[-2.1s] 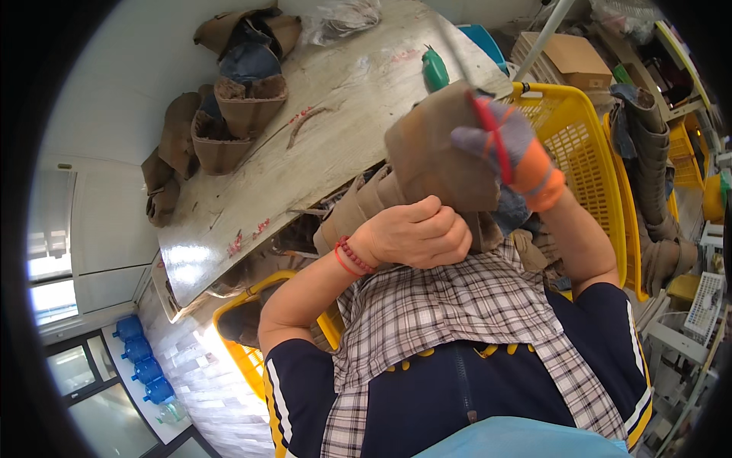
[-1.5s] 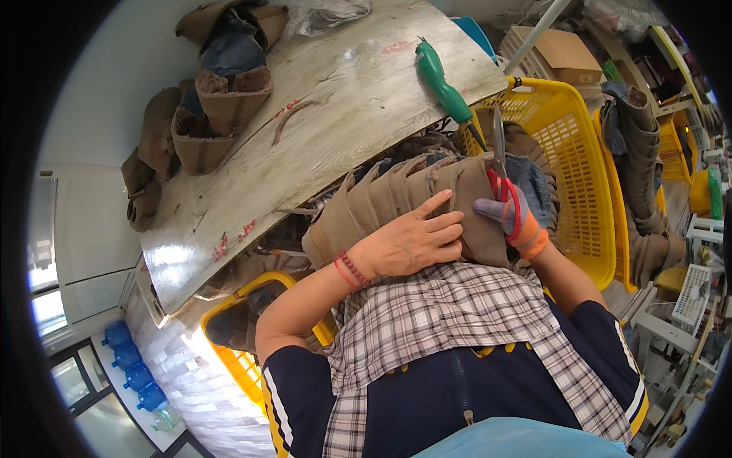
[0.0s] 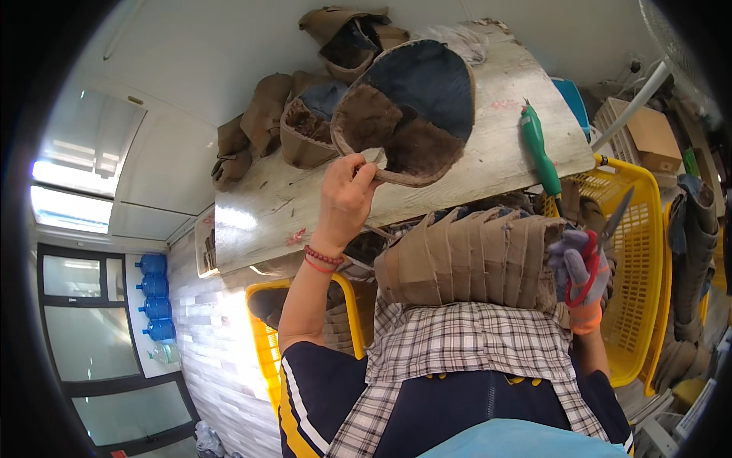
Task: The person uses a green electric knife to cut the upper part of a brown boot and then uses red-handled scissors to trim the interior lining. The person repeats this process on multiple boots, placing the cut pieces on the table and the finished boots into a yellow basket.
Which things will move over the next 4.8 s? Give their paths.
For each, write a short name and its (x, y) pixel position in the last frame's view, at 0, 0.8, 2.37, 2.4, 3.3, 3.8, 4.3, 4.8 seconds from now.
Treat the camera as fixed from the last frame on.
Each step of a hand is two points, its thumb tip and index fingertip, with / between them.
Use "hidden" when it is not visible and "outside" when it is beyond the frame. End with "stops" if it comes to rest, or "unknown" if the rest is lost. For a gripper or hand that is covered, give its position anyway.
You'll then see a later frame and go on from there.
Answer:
red-handled scissors: (597, 244) (627, 240) (613, 265) (612, 258) (648, 311) (652, 322) (583, 284) (582, 277)
nested stack of brown boot uppers: (463, 261) (463, 261) (463, 261) (463, 261) (496, 248) (498, 252) (498, 260) (481, 256)
brown fur-lined boot upper: (405, 114) (596, 225) (557, 278) (557, 278) hidden hidden hidden hidden
brown fur-lined boot upper: (311, 126) (311, 126) (383, 114) (400, 116) (611, 282) (614, 298) (585, 280) (581, 277)
left hand: (375, 181)/(374, 168) (544, 241)/(554, 233) (361, 178)/(361, 166) (375, 180)/(377, 169) (460, 214)/(463, 207) (417, 237)/(421, 234) (417, 240)/(420, 237) (342, 242)/(344, 244)
right hand: (569, 253)/(570, 234) (589, 250)/(597, 230) (585, 269)/(591, 248) (578, 264)/(586, 241) (613, 313)/(630, 282) (622, 330)/(635, 297) (550, 296)/(564, 270) (556, 288)/(557, 271)

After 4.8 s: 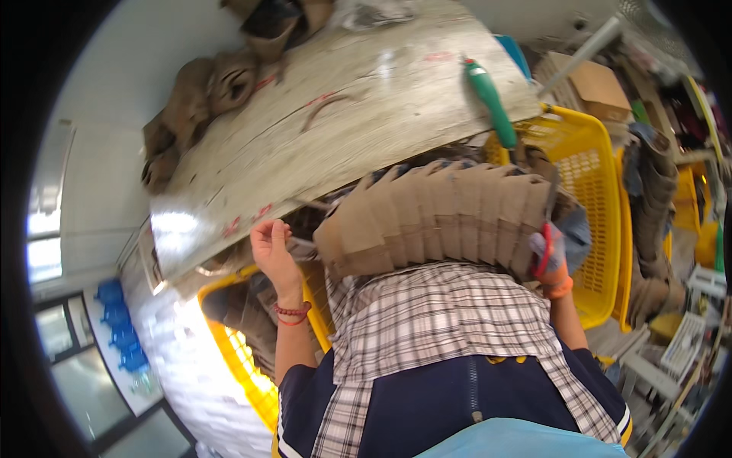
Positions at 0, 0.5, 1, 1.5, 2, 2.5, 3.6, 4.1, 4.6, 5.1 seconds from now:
red-handled scissors: (548, 227) (532, 201) (516, 234) (507, 242) (523, 239) (537, 235) (540, 234) (510, 181) (341, 99) (426, 97)
green electric knife: (488, 101) (488, 101) (488, 101) (477, 89) (442, 68) stops
nested stack of brown boot uppers: (435, 218) (437, 214) (432, 218) (452, 213) (434, 219) (419, 220) (418, 217) (364, 212) (267, 150) (284, 135)
brown fur-lined boot upper: (547, 227) (541, 221) (553, 239) (559, 238) hidden hidden hidden hidden hidden hidden
left hand: (281, 225)/(284, 227) (350, 232)/(356, 213) (321, 142)/(332, 126) (471, 85)/(480, 89) (373, 82)/(379, 56) (309, 226)/(310, 207) (323, 249)/(332, 244) (285, 278)/(275, 238) (215, 231)/(215, 216) (216, 98)/(209, 77)
right hand: (522, 241)/(519, 223) (508, 223)/(500, 202) (491, 255)/(488, 220) (484, 261)/(486, 230) (493, 257)/(491, 226) (505, 252)/(509, 225) (509, 249)/(508, 226) (475, 230)/(455, 167) (328, 128)/(320, 113) (419, 110)/(405, 109)

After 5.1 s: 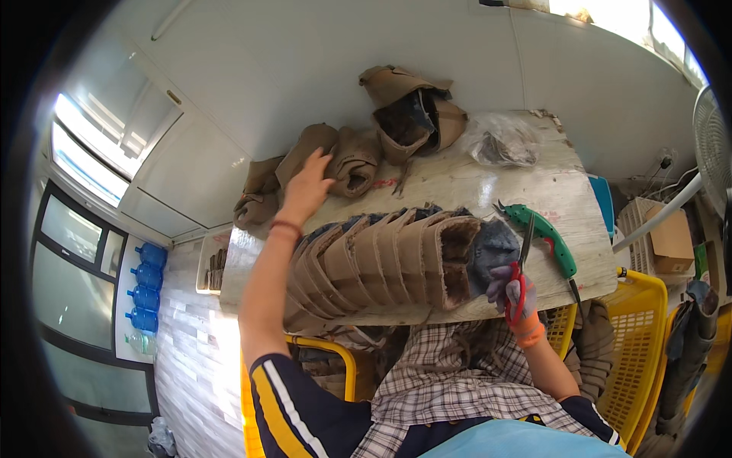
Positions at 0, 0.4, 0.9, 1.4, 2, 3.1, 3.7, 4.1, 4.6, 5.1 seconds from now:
red-handled scissors: (520, 269) (567, 308) (568, 334) (578, 378) (488, 379) (518, 361) (519, 265) (478, 226) (538, 280) (565, 310)
brown fur-lined boot upper: (406, 126) (416, 124) (381, 199) (502, 387) (482, 376) (493, 381) (529, 284) (478, 259) (489, 261) (489, 261)
brown fur-lined boot upper: (355, 163) (355, 163) (355, 163) (355, 163) (355, 163) (355, 163) (355, 163) (355, 163) (359, 160) (306, 127)
left hand: (331, 185)/(330, 161) (392, 151)/(389, 146) (332, 290)/(341, 275) (434, 411)/(449, 404) (436, 406)/(448, 399) (447, 411)/(460, 404) (409, 229)/(403, 208) (416, 223)/(405, 213) (358, 193)/(348, 184) (252, 176)/(260, 162)
right hand: (511, 281)/(499, 273) (553, 322)/(544, 311) (553, 349)/(546, 332) (568, 395)/(581, 376) (499, 385)/(514, 374) (502, 370)/(511, 373) (490, 283)/(505, 264) (450, 255)/(455, 230) (531, 288)/(518, 277) (551, 327)/(543, 306)

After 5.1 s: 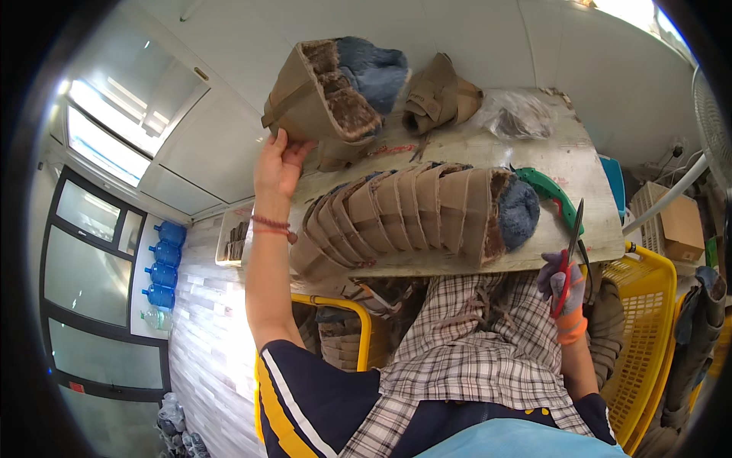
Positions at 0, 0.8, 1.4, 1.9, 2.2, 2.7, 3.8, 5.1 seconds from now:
red-handled scissors: (568, 258) (561, 304) (510, 309) (513, 315) (560, 303) (575, 221) (609, 272) (518, 341)
nested stack of brown boot uppers: (400, 212) (400, 212) (400, 212) (400, 212) (400, 212) (414, 218) (416, 225) (416, 225)
brown fur-lined boot upper: (332, 92) (492, 315) (489, 327) (492, 329) (499, 324) (581, 232) (528, 233) (528, 233)
brown fur-lined boot upper: (341, 155) (341, 155) (341, 155) (341, 155) (341, 155) (341, 155) (344, 127) (498, 359)
left hand: (283, 132)/(290, 121) (417, 305)/(436, 299) (426, 304)/(443, 302) (429, 305)/(444, 305) (432, 305)/(449, 300) (460, 196)/(453, 173) (322, 162)/(325, 151) (439, 371)/(451, 370)
right hand: (555, 272)/(548, 255) (563, 325)/(578, 300) (523, 332)/(537, 310) (517, 339)/(543, 314) (549, 334)/(569, 307) (547, 231)/(559, 219) (600, 279)/(589, 268) (524, 351)/(537, 341)

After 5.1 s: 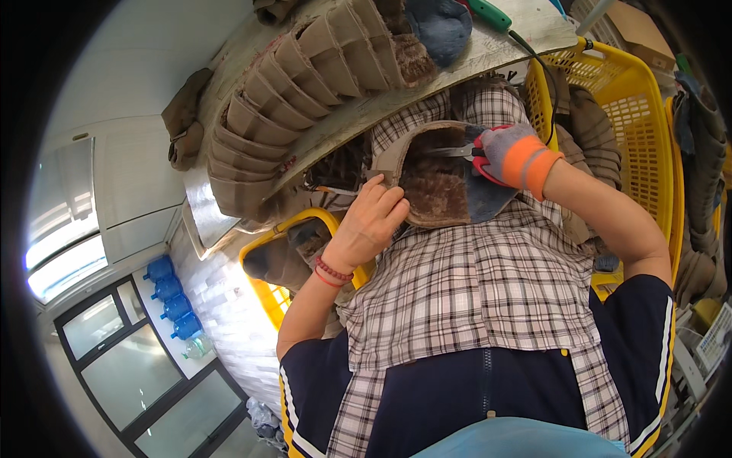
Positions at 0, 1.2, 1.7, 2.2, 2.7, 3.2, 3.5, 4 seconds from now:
red-handled scissors: (469, 152) (604, 110) (603, 95) (518, 18) outside (462, 7) (523, 35) (548, 127)
nested stack of brown boot uppers: (295, 86) (295, 86) (295, 86) (295, 86) (310, 84) (302, 90) (305, 88) (303, 84)
brown fur-lined boot upper: (446, 174) (539, 130) (541, 119) (509, 32) (450, 3) (460, 15) (447, 11) (447, 11)
bunch of brown lining scraps: (422, 139) (422, 139) (438, 140) hidden hidden hidden hidden hidden
left hand: (392, 214)/(402, 207) (415, 181)/(417, 155) (447, 153)/(452, 149) (328, 180)/(322, 164) (294, 40)/(291, 34) (228, 73)/(217, 64) (210, 164)/(194, 154) (243, 101)/(236, 112)
right hand: (481, 160)/(491, 146) (569, 126)/(572, 104) (571, 116)/(579, 92) (495, 39)/(506, 23) (420, 5)/outside (454, 16)/(453, 25) (514, 37)/(495, 37) (542, 107)/(532, 104)

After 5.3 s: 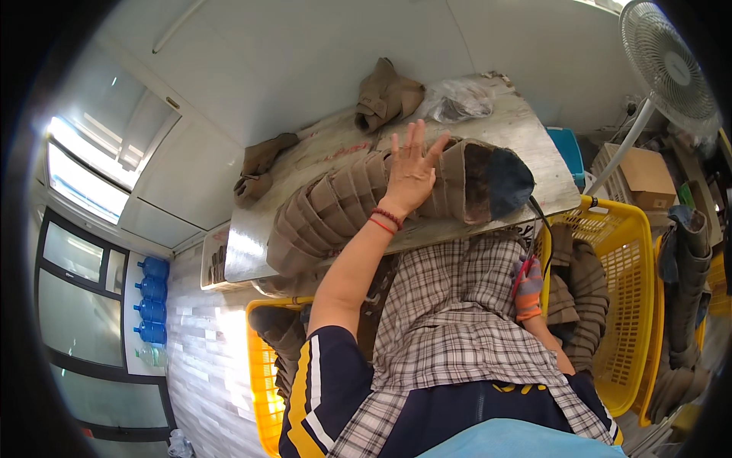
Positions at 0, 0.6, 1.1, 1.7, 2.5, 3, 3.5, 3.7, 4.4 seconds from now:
red-handled scissors: (526, 266) (525, 287) (528, 279) (543, 295) (438, 301) (434, 298) (431, 292) (433, 292) (480, 292)
nested stack of brown boot uppers: (377, 192) (361, 189) stops
brown fur-lined boot upper: (384, 96) (385, 97) (312, 95) (406, 249) (411, 306) (412, 297) (411, 292) (412, 293) (426, 291)
left hand: (433, 165)/(445, 135) (378, 132)/(365, 128) (267, 109)/(275, 106) (335, 258)/(344, 258) (361, 288)/(370, 295) (359, 290)/(373, 286) (361, 292)/(374, 287) (362, 291)/(374, 286) (381, 290)/(388, 284)
right hand: (519, 265)/(520, 262) (517, 277)/(523, 269) (521, 272)/(524, 266) (525, 308)/(531, 283) (439, 307)/(457, 302) (435, 307)/(456, 302) (440, 303)/(455, 300) (443, 303)/(456, 299) (468, 311)/(474, 297)

